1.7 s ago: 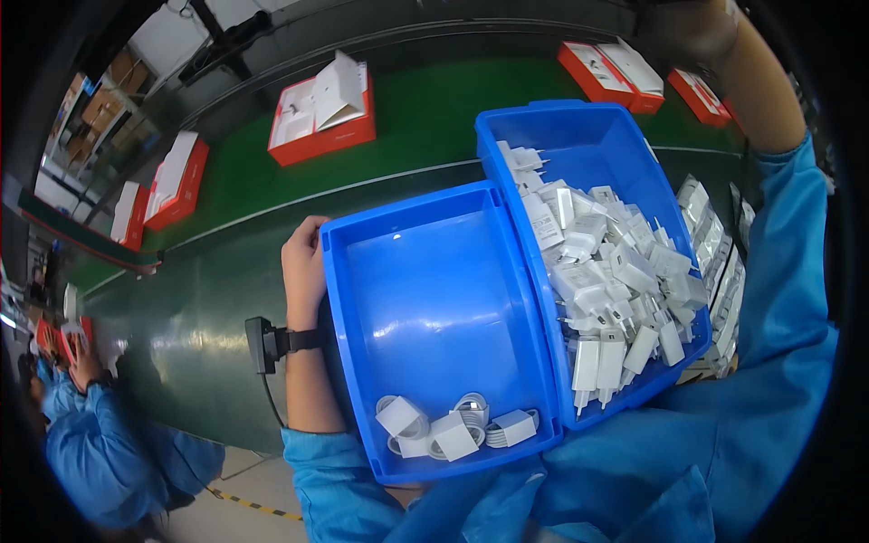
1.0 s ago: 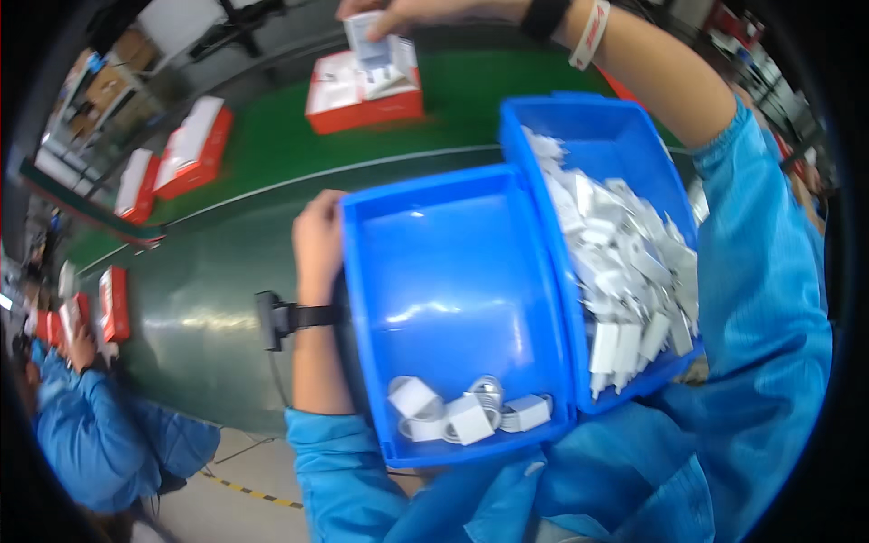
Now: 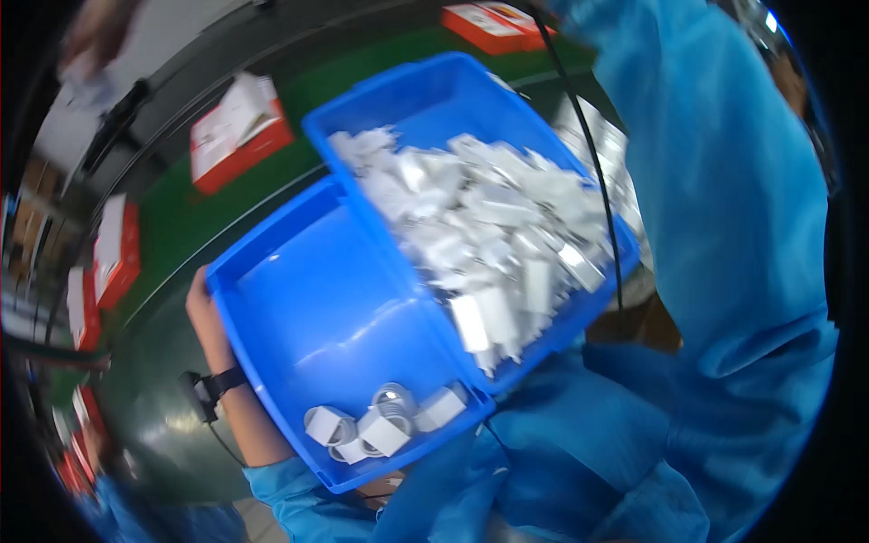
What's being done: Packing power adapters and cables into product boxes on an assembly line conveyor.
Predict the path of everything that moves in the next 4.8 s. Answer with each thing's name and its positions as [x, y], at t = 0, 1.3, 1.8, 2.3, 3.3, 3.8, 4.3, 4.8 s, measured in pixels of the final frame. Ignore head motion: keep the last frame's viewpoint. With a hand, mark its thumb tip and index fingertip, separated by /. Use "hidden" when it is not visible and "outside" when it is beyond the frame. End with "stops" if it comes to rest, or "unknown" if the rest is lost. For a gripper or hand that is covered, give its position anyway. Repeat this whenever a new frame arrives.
white power adapter: [87, 86] [246, 106] hidden hidden hidden hidden hidden hidden
coiled white cable with paper sleeve: [384, 432] [384, 432] [382, 440] [380, 447] [304, 73] [342, 77] [356, 73] [377, 66]
left hand: [220, 275]/[223, 269] [232, 279]/[235, 279] [229, 268]/[232, 263] stops
right hand: [97, 76]/[85, 72] [256, 101]/[259, 103] [338, 377]/[321, 382] [408, 439]/[394, 458] [310, 91]/[290, 65] [358, 84]/[326, 68] [371, 81]/[343, 69] [387, 72]/[373, 67]

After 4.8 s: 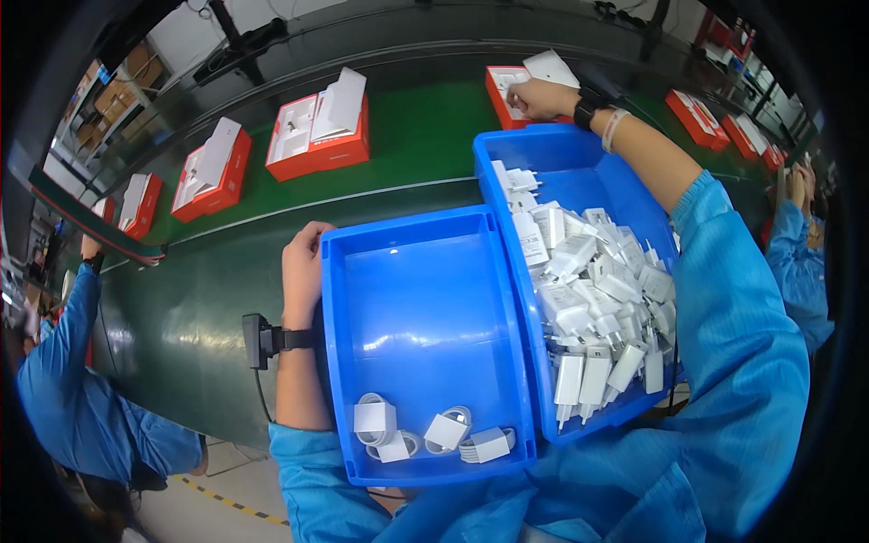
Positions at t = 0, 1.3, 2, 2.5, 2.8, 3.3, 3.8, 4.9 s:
white power adapter: hidden [556, 104] [347, 91] [401, 5] [402, 17] [402, 33] [413, 87] hidden
right hand: [525, 114]/[512, 103] [569, 106]/[538, 82] [351, 86]/[343, 70] [396, 6]/outside unknown

